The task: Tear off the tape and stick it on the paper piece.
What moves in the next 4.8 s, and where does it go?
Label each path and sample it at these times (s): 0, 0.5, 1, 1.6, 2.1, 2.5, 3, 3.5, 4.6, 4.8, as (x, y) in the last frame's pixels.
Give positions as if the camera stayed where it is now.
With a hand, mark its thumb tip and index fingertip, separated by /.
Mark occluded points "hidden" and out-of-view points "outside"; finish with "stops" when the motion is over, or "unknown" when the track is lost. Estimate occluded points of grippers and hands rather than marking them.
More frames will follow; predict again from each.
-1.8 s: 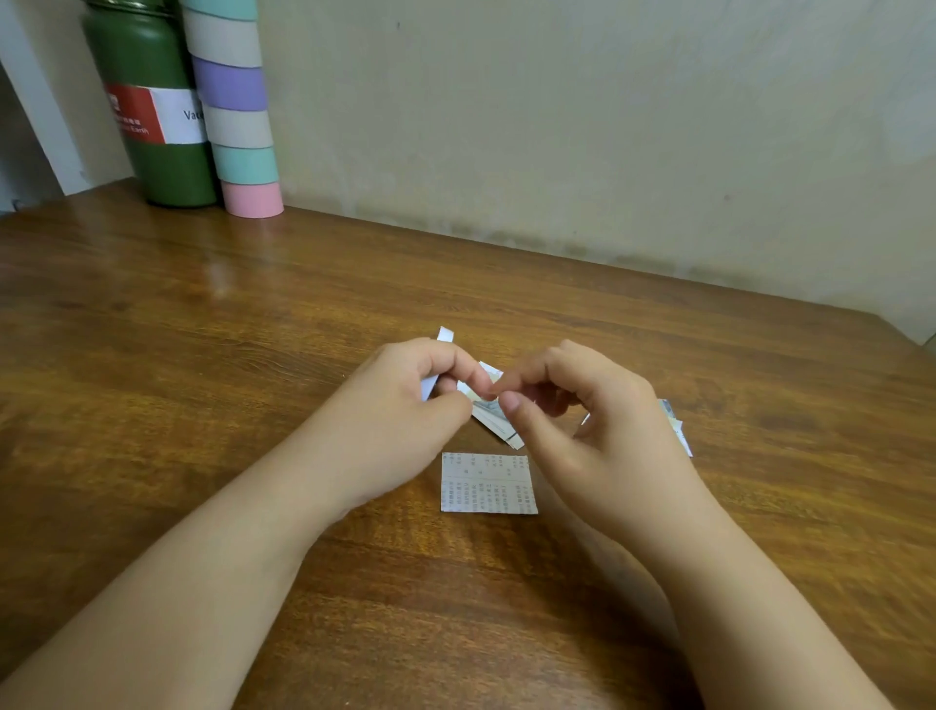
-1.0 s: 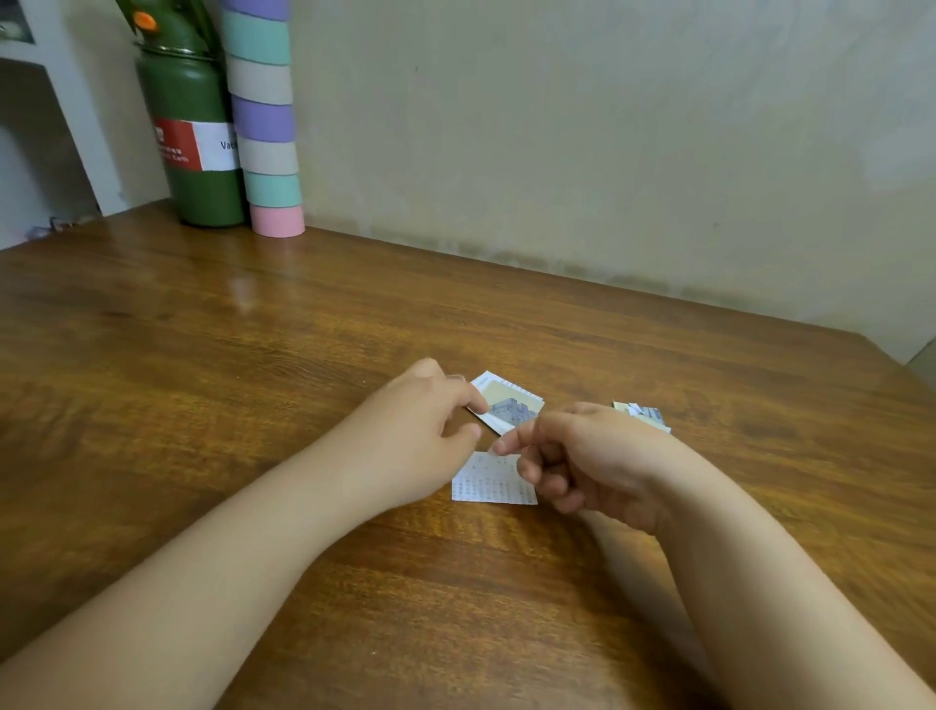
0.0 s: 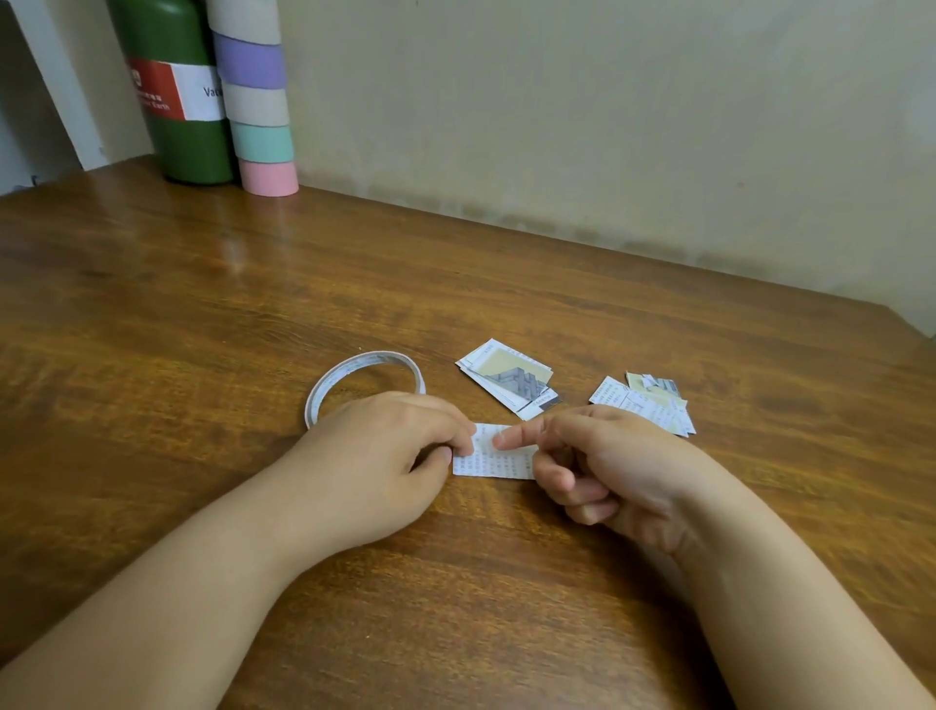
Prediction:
paper piece with beige and gray picture: (510, 372) (510, 372) (510, 372) (510, 372) (510, 372) (510, 372) (510, 372) (503, 370) (510, 434) (509, 438)
left hand: (449, 444)/(478, 455) (455, 445)/(485, 446) (458, 450)/(499, 449) (454, 451)/(496, 450) (459, 450)/(500, 449) (457, 448)/(497, 448) (457, 464)/(484, 459) (464, 467)/(485, 463) (471, 481)/(510, 456) (466, 479)/(499, 460)
right hand: (526, 435)/(490, 451) (525, 441)/(494, 454) (538, 435)/(498, 447) (549, 438)/(522, 452) (542, 443)/(495, 438) (555, 440)/(506, 447) (546, 381)/(544, 365) (507, 372)/(524, 354) (516, 417)/(533, 440) (516, 423)/(537, 440)

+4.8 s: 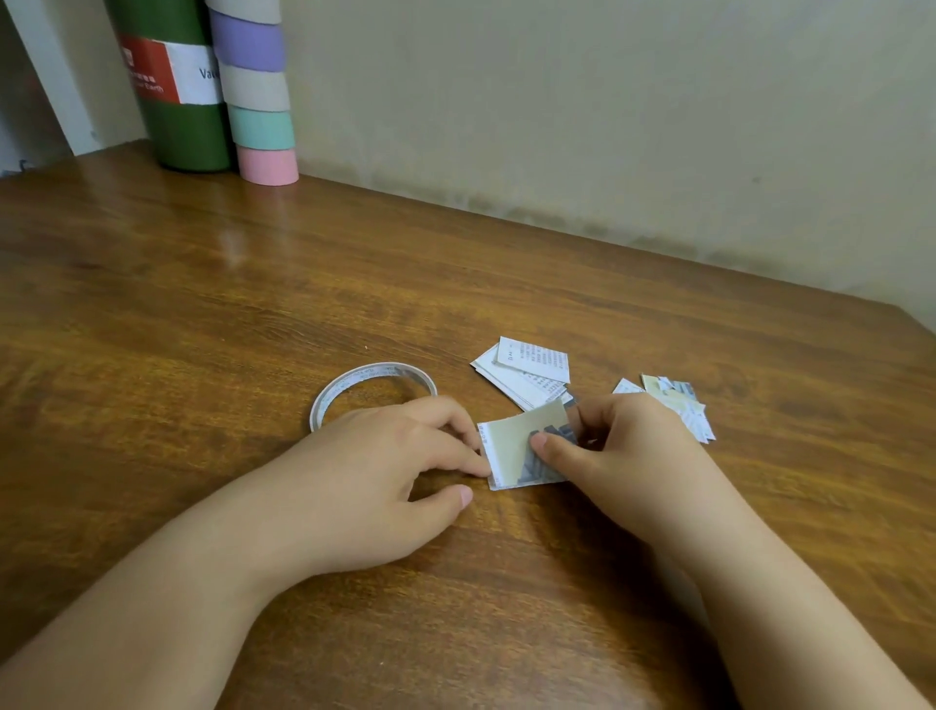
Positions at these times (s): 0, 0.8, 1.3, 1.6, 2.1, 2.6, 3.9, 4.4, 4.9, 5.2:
left hand: (482, 489)/(515, 468) (480, 483)/(508, 470) (474, 488)/(509, 472) (473, 493)/(507, 472) (474, 492)/(508, 471) (473, 493)/(507, 472) (475, 485)/(505, 475) (474, 483)/(504, 474) (481, 472)/(508, 470) (480, 463)/(512, 463)
right hand: (532, 428)/(552, 446) (530, 433)/(569, 462) (527, 433)/(576, 466) (526, 434)/(577, 464) (527, 434)/(577, 463) (528, 433)/(569, 458) (550, 435)/(565, 455) (547, 436)/(567, 456) (525, 443)/(571, 455) (516, 433)/(575, 452)

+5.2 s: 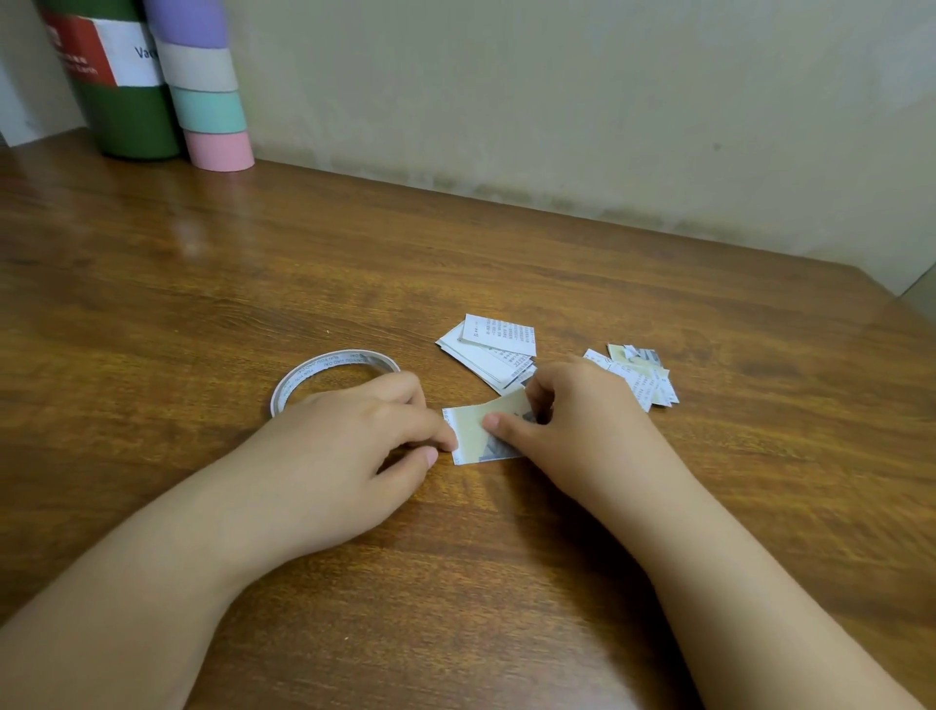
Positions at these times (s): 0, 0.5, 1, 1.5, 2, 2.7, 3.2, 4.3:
thin white tape roll: (336, 394) (319, 365) (351, 344) (347, 345) (359, 346) (322, 391) stops
paper piece with beige and gray picture: (491, 427) (485, 358) (462, 358) (461, 358) (465, 364) (470, 451) stops
left hand: (443, 438)/(476, 436) (452, 373)/(442, 376) (432, 359)/(415, 389) (427, 356)/(409, 391) (438, 359)/(419, 400) (450, 420)/(429, 437) stops
right hand: (481, 407)/(539, 421) (501, 353)/(524, 374) (492, 343)/(513, 371) (487, 342)/(509, 374) (452, 366)/(449, 381) (480, 413)/(508, 401) (444, 426)/(473, 391) (450, 412)/(466, 384)

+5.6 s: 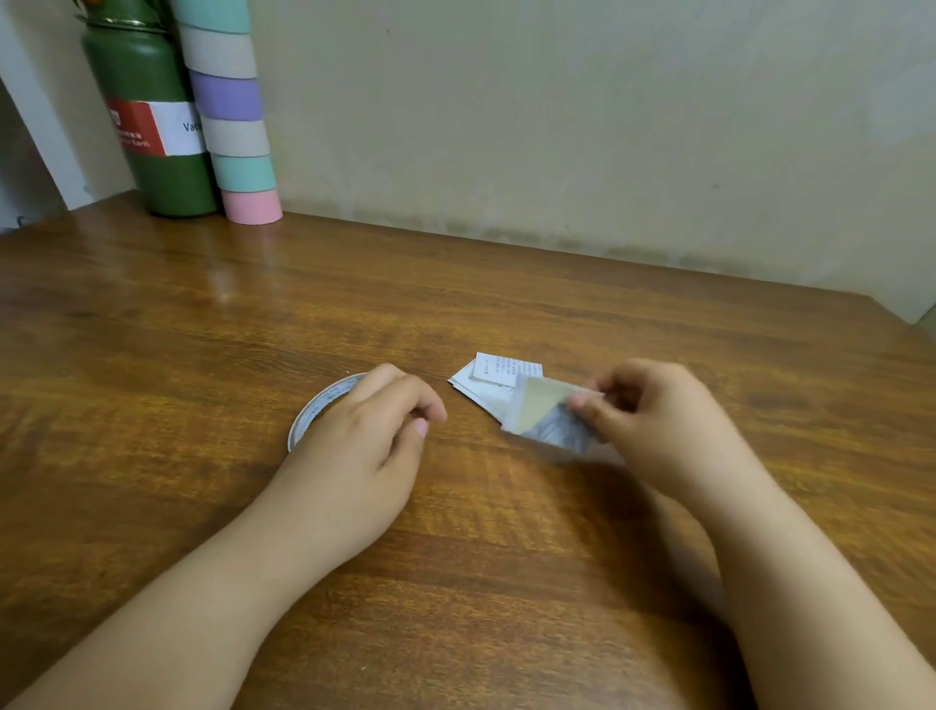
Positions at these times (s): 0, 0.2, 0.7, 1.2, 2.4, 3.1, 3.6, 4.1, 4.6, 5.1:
thin white tape roll: (336, 414) (398, 410) (446, 423) (452, 402) (452, 389) (438, 401) (402, 425) (435, 437) (432, 415) (422, 419)
paper piece with beige and gray picture: (553, 414) (624, 406) (634, 419) stops
small white-backed bit of tape: hidden hidden hidden hidden hidden hidden (449, 412) (439, 408) (478, 346) (439, 336)
left hand: (425, 414)/(445, 426) (398, 408)/(440, 408) (439, 427)/(459, 423) (460, 437)/(471, 423) (461, 412)/(476, 432) (460, 417)/(488, 421) (459, 415)/(448, 435) (445, 426)/(439, 449) (414, 366)/(435, 349) (427, 398)/(476, 351)
right hand: (566, 395)/(583, 409) (641, 384)/(656, 390) (468, 428)/(436, 387) (488, 417)/(476, 394) (478, 393)/(484, 377) (474, 400)/(476, 401) (443, 418)/(448, 420) (440, 423)/(440, 428) (513, 371)/(461, 354) (484, 400)/(428, 331)

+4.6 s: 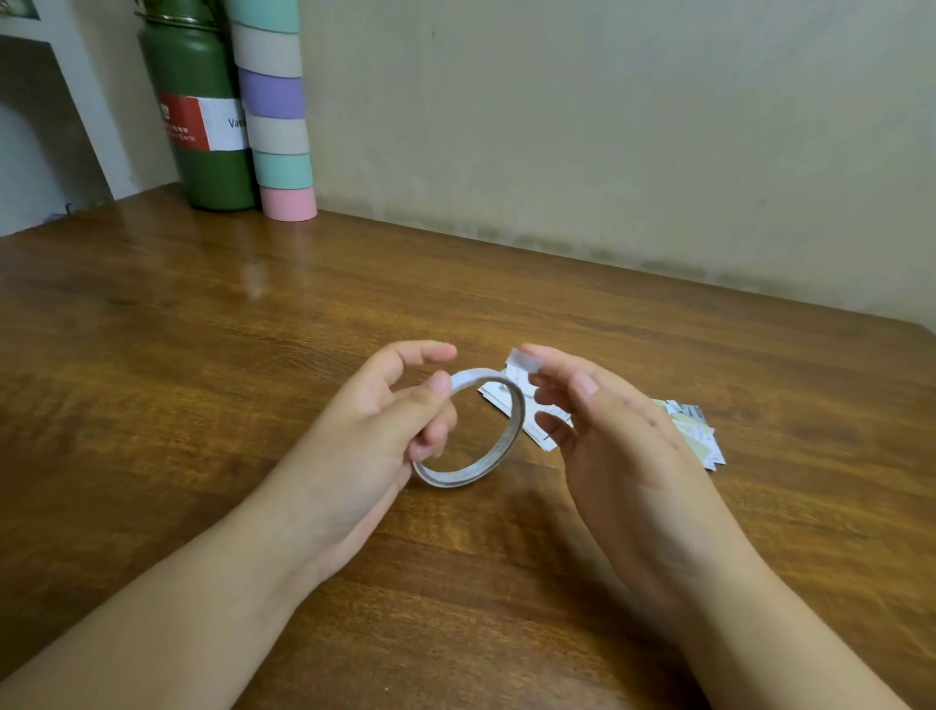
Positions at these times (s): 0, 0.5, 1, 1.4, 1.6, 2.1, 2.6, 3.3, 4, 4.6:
thin white tape roll: (467, 427) (462, 434) (449, 437) (445, 429) (448, 425) (429, 408) (511, 356) (512, 368) (509, 375) (506, 381)
small white-backed bit of tape: (522, 360) (482, 348) (465, 366) (457, 363) (454, 360) (470, 343) (590, 365) (575, 383) stops
left hand: (451, 376)/(472, 359) (472, 413)/(519, 365) (441, 393)/(481, 381) (432, 387)/(467, 376) (422, 382)/(462, 368) (447, 396)/(473, 362) (561, 371)/(607, 364) (552, 424)/(596, 373) (552, 409)/(597, 387) (550, 412)/(598, 386)
right hand: (557, 389)/(504, 367) (525, 417)/(471, 341) (535, 416)/(462, 352) (531, 423)/(466, 352) (527, 425)/(468, 352) (573, 389)/(537, 335) (596, 375)/(593, 379) (567, 398)/(566, 401) stops

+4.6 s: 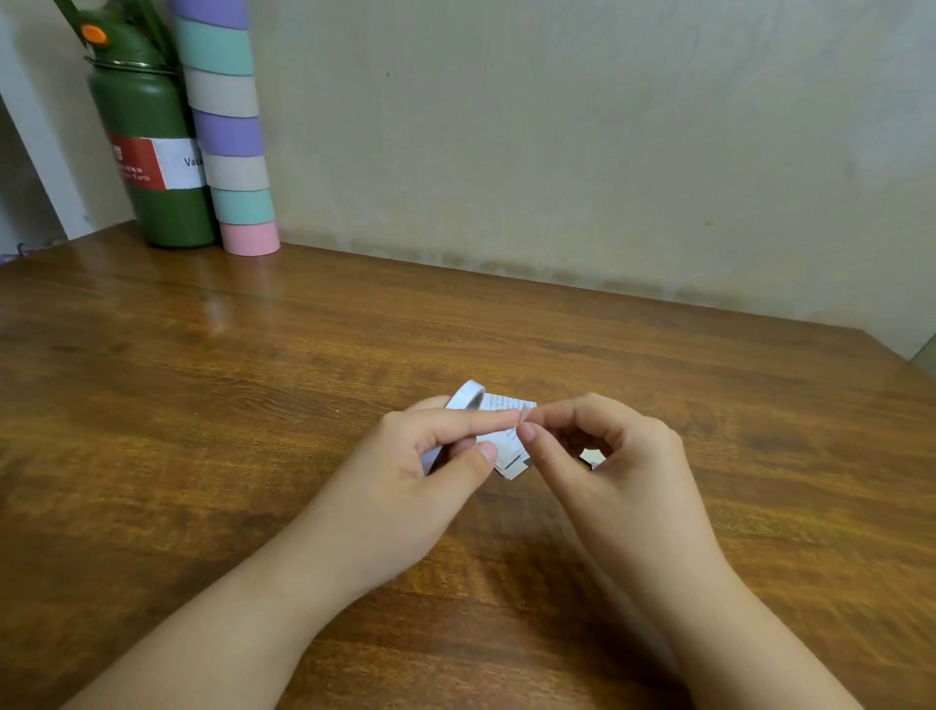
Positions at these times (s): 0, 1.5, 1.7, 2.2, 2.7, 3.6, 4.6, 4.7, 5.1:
thin white tape roll: (455, 417) (459, 416) (457, 418) (460, 445) (461, 417) (468, 408) stops
left hand: (499, 447)/(546, 418) (502, 441)/(544, 421) (496, 435)/(543, 422) (489, 426)/(535, 421) (495, 435)/(542, 425) (508, 463)/(554, 417) (507, 449)/(553, 419) (507, 447)/(556, 418) (509, 455)/(552, 420)

